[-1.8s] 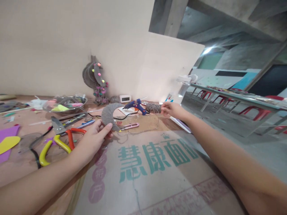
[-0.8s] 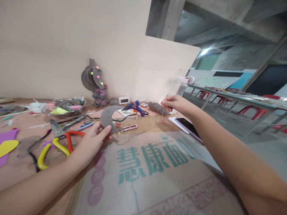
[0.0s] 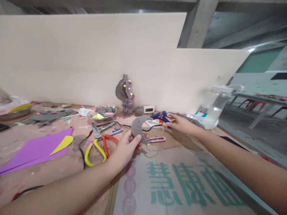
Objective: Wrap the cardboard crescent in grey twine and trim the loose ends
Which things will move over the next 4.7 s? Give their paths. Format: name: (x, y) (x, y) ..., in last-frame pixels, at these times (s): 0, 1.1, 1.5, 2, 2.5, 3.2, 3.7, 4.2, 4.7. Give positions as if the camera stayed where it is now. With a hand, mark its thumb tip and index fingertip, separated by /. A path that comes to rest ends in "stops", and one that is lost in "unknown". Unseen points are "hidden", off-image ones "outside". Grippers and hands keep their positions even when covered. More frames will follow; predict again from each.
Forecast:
blue hot glue gun: (161, 116) (184, 136) (179, 151) (177, 151) (177, 152) (177, 152) (177, 152) (178, 148) (183, 113)
right hand: (165, 123)/(165, 116) (177, 140)/(177, 146) (172, 156)/(176, 157) (170, 157)/(175, 156) (170, 158)/(176, 156) (171, 158)/(176, 157) (170, 158)/(178, 158) (171, 151)/(177, 153) (178, 116)/(176, 123)

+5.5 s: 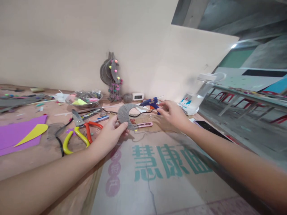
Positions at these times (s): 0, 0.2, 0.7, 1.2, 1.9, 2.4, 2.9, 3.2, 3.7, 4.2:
twine-wrapped cardboard crescent: (123, 112) (123, 113) (128, 116) (129, 117) (132, 119) (132, 119) (132, 118) (132, 117) (131, 117) (133, 115)
loose strand of grey twine: (141, 138) (141, 138) (137, 145) (144, 134) (144, 136) (145, 136) (146, 137) (144, 138) (148, 133) (144, 138)
left hand: (131, 122)/(128, 121) (131, 123)/(128, 121) (133, 127)/(132, 125) (135, 129)/(134, 120) (140, 142)/(134, 133) (138, 140)/(131, 134) (140, 138)/(130, 134) (139, 139)/(130, 134) (136, 131)/(134, 133) (131, 129)/(136, 133)
right hand: (157, 110)/(158, 107) (149, 124)/(150, 122) (140, 140)/(139, 142) (145, 133)/(144, 134) (144, 135)/(143, 137) (145, 134)/(145, 137) (146, 135)/(145, 138) (145, 137)/(142, 140) (151, 131)/(148, 129) (144, 138)/(140, 136)

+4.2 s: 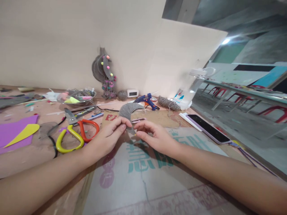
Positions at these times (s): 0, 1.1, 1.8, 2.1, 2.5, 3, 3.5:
twine-wrapped cardboard crescent: (126, 110) (125, 113) (125, 113) (125, 113) (126, 113) (124, 113) (130, 127)
left hand: (125, 124)/(130, 128) (133, 135)/(124, 131) (133, 135)/(124, 132) (132, 134)/(125, 131) (130, 128)/(127, 133) (123, 120)/(125, 128) (129, 131)/(133, 126)
right hand: (137, 132)/(134, 130) (138, 130)/(138, 134) (138, 129)/(138, 133) (138, 129)/(137, 133) (139, 128)/(137, 132) (141, 130)/(140, 128) (141, 132)/(140, 132)

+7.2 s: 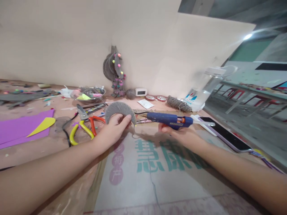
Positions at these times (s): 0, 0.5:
blue hot glue gun: (170, 119) (165, 128)
right hand: (160, 126)/(161, 129) (158, 134)/(162, 135)

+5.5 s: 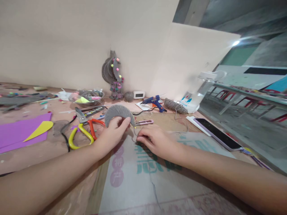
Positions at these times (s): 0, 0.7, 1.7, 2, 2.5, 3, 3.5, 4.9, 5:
twine-wrapped cardboard crescent: (118, 110) (120, 111) (120, 111) (121, 112) (122, 113) (122, 113) (122, 113) (123, 113) (125, 115)
loose strand of grey twine: (136, 139) (143, 124) (140, 130) (139, 130) (140, 131) (140, 131) (142, 129) (141, 126) (140, 130)
left hand: (129, 118)/(127, 128) (132, 119)/(127, 129) (132, 120)/(128, 131) (133, 121)/(129, 132) (134, 122)/(129, 133) (134, 121)/(130, 133) (134, 122)/(129, 133) (135, 123)/(130, 134) (136, 124)/(130, 135)
right hand: (138, 138)/(138, 141) (145, 122)/(144, 128) (140, 132)/(142, 125) (141, 132)/(141, 130) (141, 130)/(140, 133) (141, 130)/(140, 133) (147, 126)/(141, 124) (143, 124)/(140, 127) (141, 127)/(141, 131)

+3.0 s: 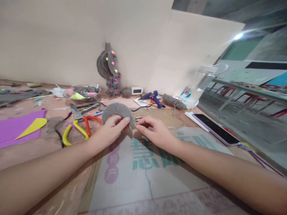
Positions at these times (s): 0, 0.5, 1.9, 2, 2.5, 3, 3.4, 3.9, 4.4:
twine-wrapped cardboard crescent: (117, 109) (117, 109) (118, 109) (120, 111) (126, 108) (126, 108) (122, 109) stops
left hand: (130, 117)/(126, 129) (130, 118)/(125, 129) (131, 119)/(126, 130) (132, 120)/(126, 131) (136, 131)/(134, 131) (134, 125)/(132, 130) (134, 120)/(128, 131) (132, 119)/(128, 131) (132, 118)/(127, 129)
right hand: (137, 126)/(137, 129) (144, 122)/(138, 120) (139, 120)/(137, 123) (137, 123)/(137, 128) (139, 121)/(140, 126) (139, 120)/(142, 126) (137, 123)/(138, 130) (139, 119)/(140, 125) (137, 123)/(136, 122)

